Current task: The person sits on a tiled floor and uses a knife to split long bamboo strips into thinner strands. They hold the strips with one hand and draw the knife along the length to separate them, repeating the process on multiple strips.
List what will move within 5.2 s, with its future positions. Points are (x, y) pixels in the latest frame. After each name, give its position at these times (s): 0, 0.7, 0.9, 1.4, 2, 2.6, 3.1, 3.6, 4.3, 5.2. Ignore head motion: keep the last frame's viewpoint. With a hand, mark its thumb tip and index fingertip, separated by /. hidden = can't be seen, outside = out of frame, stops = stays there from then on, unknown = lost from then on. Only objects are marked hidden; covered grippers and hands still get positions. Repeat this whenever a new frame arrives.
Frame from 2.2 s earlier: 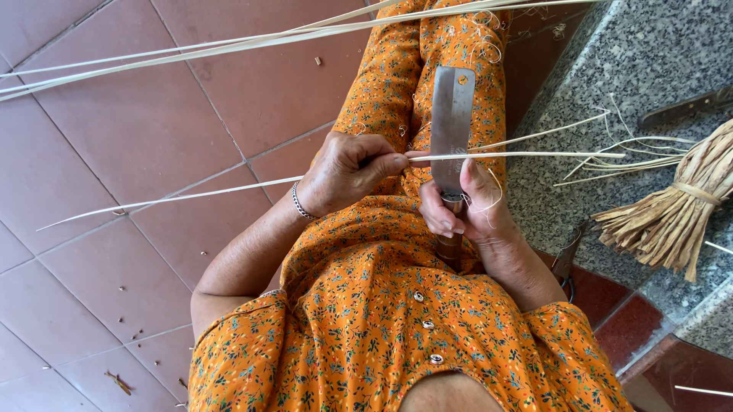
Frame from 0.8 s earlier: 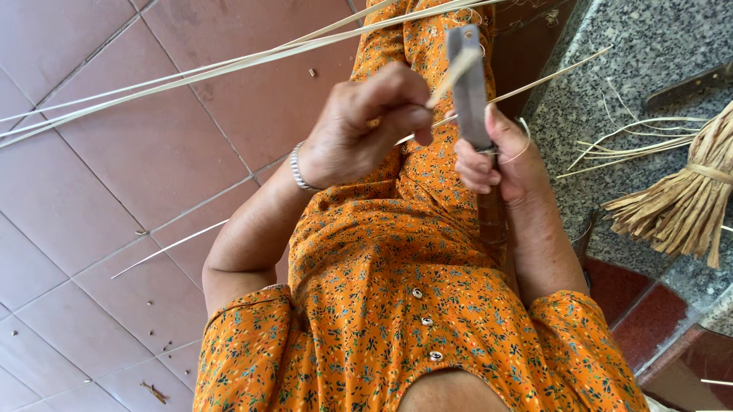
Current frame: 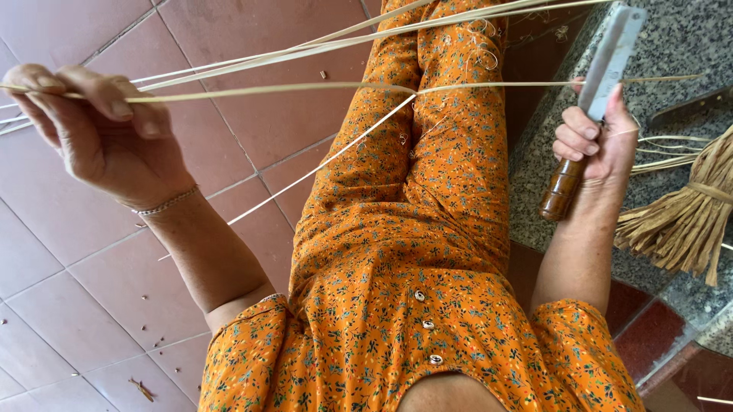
cleaver knife with wooden handle: (593, 109) (440, 130) (459, 122) (446, 130) (445, 135) (442, 134) (443, 135) (429, 139) (435, 141) (429, 138)
long partly split bamboo strip: (412, 96) (383, 126) (412, 112) (407, 120) (411, 130) (409, 131) (402, 137) (404, 136) (398, 142) (388, 141)
left hand: (48, 89)/(67, 81) outside (427, 74)/(422, 39) (410, 125)/(409, 124) (410, 134)/(408, 134) (402, 135)/(403, 138) (397, 143)/(394, 145) (401, 141)/(397, 144) (393, 147)/(387, 152) (386, 150)/(384, 152)
right hand: (625, 80)/(578, 95) (461, 104)/(420, 115) (483, 102)/(432, 104) (468, 107)/(417, 115) (466, 117)/(419, 123) (468, 116)/(427, 136) (465, 116)/(412, 129) (451, 119)/(410, 140) (453, 122)/(397, 142) (449, 119)/(392, 140)

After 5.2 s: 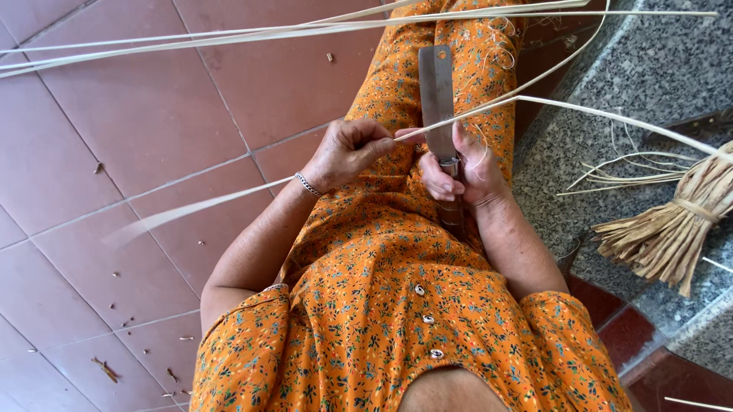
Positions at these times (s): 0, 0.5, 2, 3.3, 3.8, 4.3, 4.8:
cleaver knife with wooden handle: (441, 140) (427, 147) (426, 138) (435, 133) (481, 119) (519, 134) (514, 106)
long partly split bamboo strip: (397, 138) (406, 140) (393, 140) (386, 144) (375, 130) (372, 116) (355, 131)
left hand: (393, 147)/(390, 149) (402, 146)/(399, 149) (384, 147)/(386, 149) (383, 149)/(381, 151) (368, 133)/(374, 136) (362, 120)/(374, 130) (345, 132)/(357, 146)
right hand: (464, 123)/(402, 138) (449, 133)/(407, 142) (444, 122)/(401, 130) (458, 119)/(397, 136) (513, 104)/(446, 94) (550, 127)/(487, 108) (553, 98)/(484, 71)

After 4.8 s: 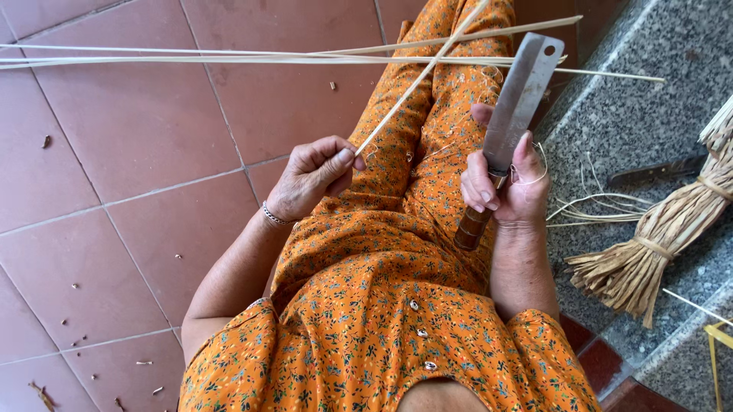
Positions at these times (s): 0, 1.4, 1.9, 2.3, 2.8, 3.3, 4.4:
cleaver knife with wooden handle: (503, 140) (420, 178) (438, 171) (433, 170) (444, 164) (489, 162) (427, 172)
long partly split bamboo strip: (357, 153) (404, 170) (393, 171) (393, 173) (389, 159) (380, 129) (405, 163)
left hand: (348, 153)/(358, 167) (400, 174)/(398, 178) (387, 178)/(387, 179) (389, 179)/(387, 180) (384, 165)/(384, 167) (377, 135)/(376, 136) (400, 168)/(394, 171)
right hand: (536, 135)/(477, 107) (437, 165)/(402, 172) (458, 157)/(412, 161) (454, 160)/(404, 172) (465, 151)/(413, 150) (518, 151)/(464, 134) (444, 156)/(405, 164)

